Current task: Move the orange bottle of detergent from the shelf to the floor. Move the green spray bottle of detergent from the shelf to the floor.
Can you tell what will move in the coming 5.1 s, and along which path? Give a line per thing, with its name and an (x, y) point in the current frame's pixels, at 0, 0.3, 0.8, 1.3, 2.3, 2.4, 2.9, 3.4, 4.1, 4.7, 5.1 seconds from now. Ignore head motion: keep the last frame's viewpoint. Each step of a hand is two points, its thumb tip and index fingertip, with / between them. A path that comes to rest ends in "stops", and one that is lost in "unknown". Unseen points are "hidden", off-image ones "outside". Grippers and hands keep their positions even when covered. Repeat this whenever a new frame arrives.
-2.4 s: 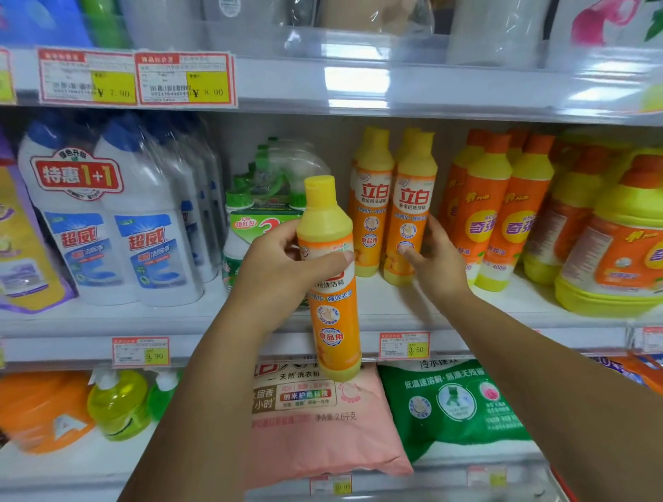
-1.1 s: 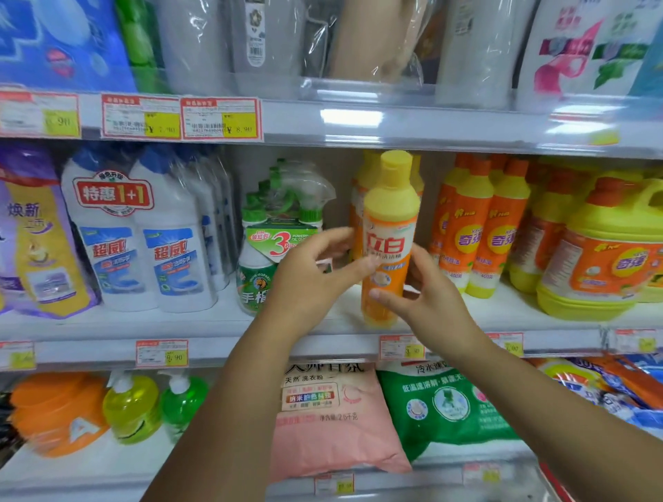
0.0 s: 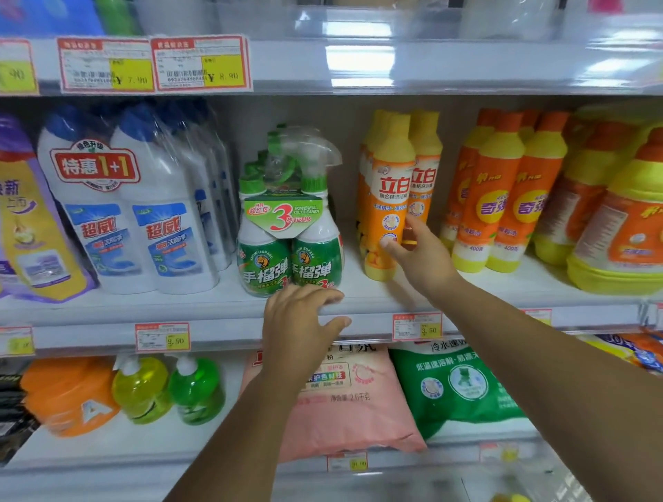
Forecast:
orange detergent bottle with yellow cap: hidden outside outside outside (361, 293) (349, 284) (351, 261) (345, 268) (400, 228) (428, 211) (424, 210)
orange detergent bottle with yellow cap: hidden outside outside outside (480, 207) (456, 214) (429, 204) (428, 200) (420, 128) stops
left hand: (349, 316)/(341, 291) (379, 395)/(385, 358) outside outside (379, 295)/(354, 251) (365, 284)/(345, 247) (368, 259)/(344, 228) (366, 266)/(344, 234) (417, 240)/(389, 210) (347, 313)/(340, 283) (343, 308)/(338, 279)
right hand: (380, 238)/(392, 215) (503, 316)/(501, 303) outside outside (456, 226)/(482, 185) (436, 223)/(456, 191) (414, 243)/(434, 198) (415, 241)/(431, 208) (378, 291)/(400, 234) (398, 249)/(428, 213) (397, 253)/(434, 226)

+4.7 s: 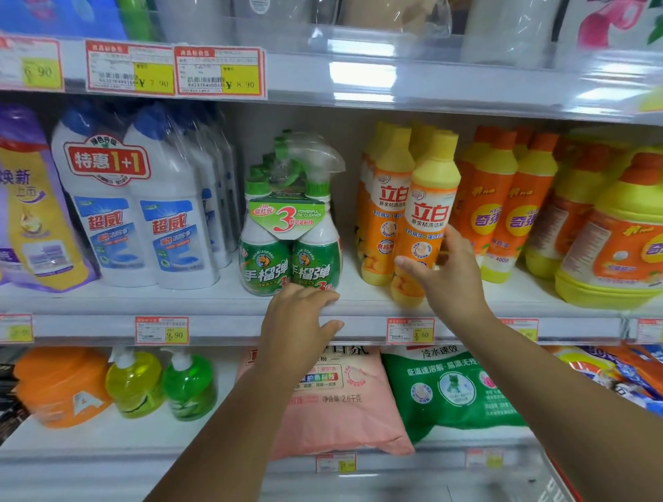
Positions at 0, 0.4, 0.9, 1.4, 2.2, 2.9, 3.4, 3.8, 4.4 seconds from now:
green and white spray bottle twin pack: (290, 223) (290, 223) (290, 223) (321, 223) (339, 388) (330, 424) (322, 439) (331, 467) outside
left hand: (343, 315)/(337, 285) (340, 309)/(336, 281) (263, 287)/(229, 244) (281, 275)/(248, 234) outside outside/(233, 456) outside/(216, 459) outside outside
right hand: (395, 254)/(425, 221) (393, 259)/(430, 234) (307, 244)/(328, 197) (306, 270)/(326, 210) (571, 460)/(464, 347) outside/(389, 368) outside/(363, 395) outside/(398, 445) outside

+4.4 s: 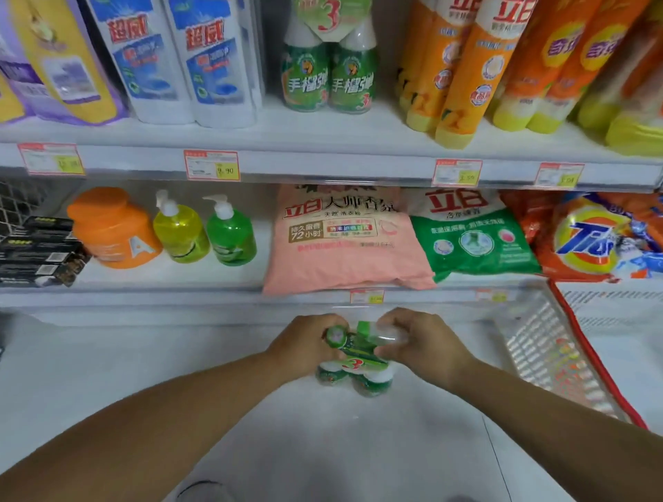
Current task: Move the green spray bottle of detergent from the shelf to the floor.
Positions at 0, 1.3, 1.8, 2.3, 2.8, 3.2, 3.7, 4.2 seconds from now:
green and white spray bottle twin pack: (357, 357) (335, 350) stops
green and white spray bottle twin pack: (329, 47) (332, 26) (335, 40) (359, 58) (396, 232) (371, 307) (417, 367) (463, 441)
left hand: (343, 358)/(347, 331) (294, 158)/(282, 137) (294, 158)/(281, 137) (321, 173)/(284, 108) (372, 331)/(320, 226) (340, 404)/(292, 278) (344, 451)/(337, 299) (411, 477)/(412, 372)
right hand: (374, 351)/(377, 331) (333, 87)/(367, 45) (328, 92)/(369, 53) (369, 141)/(376, 53) (601, 106)/(473, 155) (506, 306)/(453, 271) (579, 425)/(530, 269) (553, 405)/(553, 347)

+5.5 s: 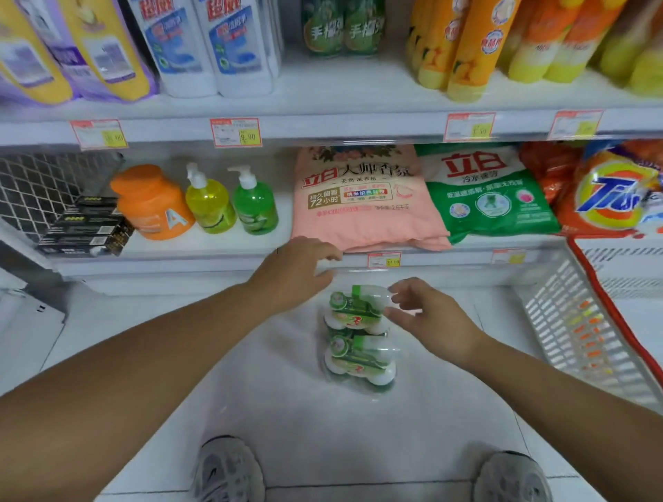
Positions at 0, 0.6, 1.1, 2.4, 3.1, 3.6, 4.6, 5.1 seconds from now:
green and white spray bottle twin pack: (343, 26) (343, 26) outside (426, 159) (426, 237) (424, 239) (412, 75) (360, 39)
left hand: (333, 271)/(339, 255) (310, 114)/(310, 98) (308, 113)/(307, 96) (417, 268)/(359, 165) (393, 338)/(380, 214) (394, 344)/(390, 236) (395, 119)/(369, 28) (343, 71)/(313, 28)
right hand: (383, 310)/(389, 293) (352, 33)/(373, 11) (345, 24)/outside (501, 119)/(514, 81) (594, 232)/(540, 146) (610, 220)/(542, 122) (418, 134)/(462, 40) (358, 72)/(377, 11)

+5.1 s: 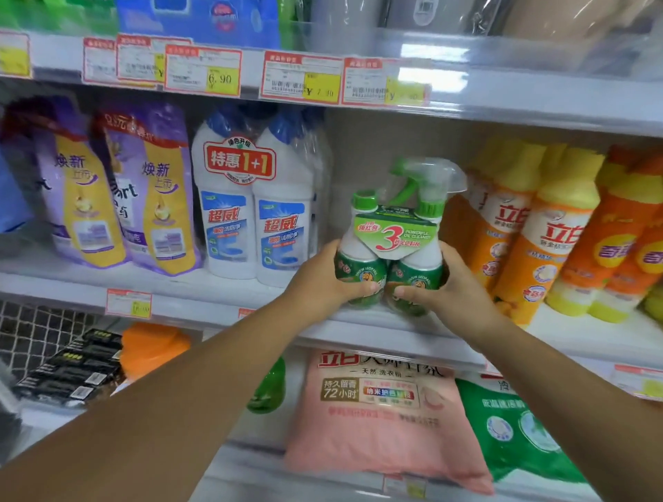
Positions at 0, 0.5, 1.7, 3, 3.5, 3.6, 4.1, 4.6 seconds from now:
green and white spray bottle twin pack: outside outside outside (412, 269) (391, 233) (394, 227) (384, 214) (383, 221)
green and white spray bottle twin pack: (396, 240) (387, 212) (374, 184) (374, 184) (374, 184) (374, 184) (374, 184) hidden
left hand: (380, 291)/(356, 245) (353, 314)/(339, 296) outside (373, 328)/(350, 264) (367, 292)/(333, 246) (367, 314)/(346, 271) (362, 322)/(351, 299) (336, 384)/(350, 366)
right hand: (394, 292)/(417, 242) (390, 254)/(419, 227) outside (413, 341)/(441, 262) (402, 277)/(419, 241) (402, 270)/(434, 241) (394, 250)/(426, 233) (411, 418)/(415, 397)

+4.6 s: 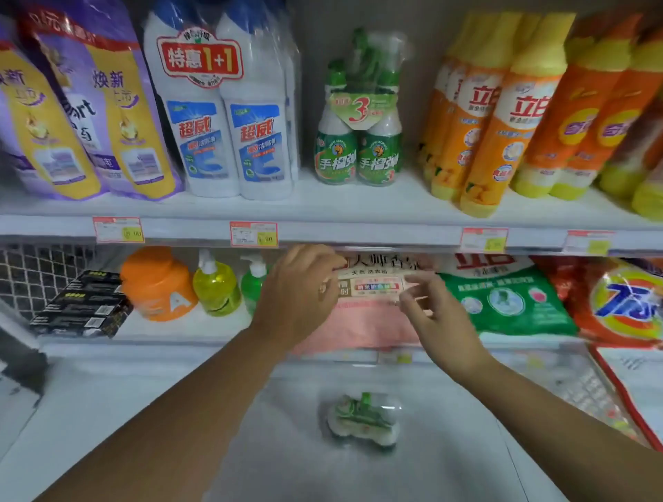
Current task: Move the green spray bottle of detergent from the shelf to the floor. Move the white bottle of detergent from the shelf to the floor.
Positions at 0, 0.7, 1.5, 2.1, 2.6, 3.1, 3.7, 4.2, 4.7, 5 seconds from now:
green and white spray bottle twin pack: (364, 419) (375, 421) (371, 135) stops
white detergent bottle twin pack with blue caps: (223, 101) (223, 101) (223, 101) (223, 101) (223, 101) (234, 114) (237, 133) (247, 195) (302, 357) (306, 392)
left hand: (330, 276)/(341, 260) (358, 484)/(340, 391) (357, 201)/(321, 135) (358, 187)/(312, 151) (281, 245)/(247, 199) (212, 170)/(195, 135) (205, 166)/(181, 142) (187, 322)/(192, 271) (223, 483)/(230, 380) outside/(224, 390)
right hand: (397, 296)/(400, 279) (399, 394)/(393, 364) (384, 191)/(407, 138) (380, 170)/(417, 132) (409, 208)/(422, 176) (250, 112)/(271, 60) (236, 144)/(255, 84) (267, 209)/(268, 115) (408, 290)/(386, 289) (401, 352)/(376, 315)

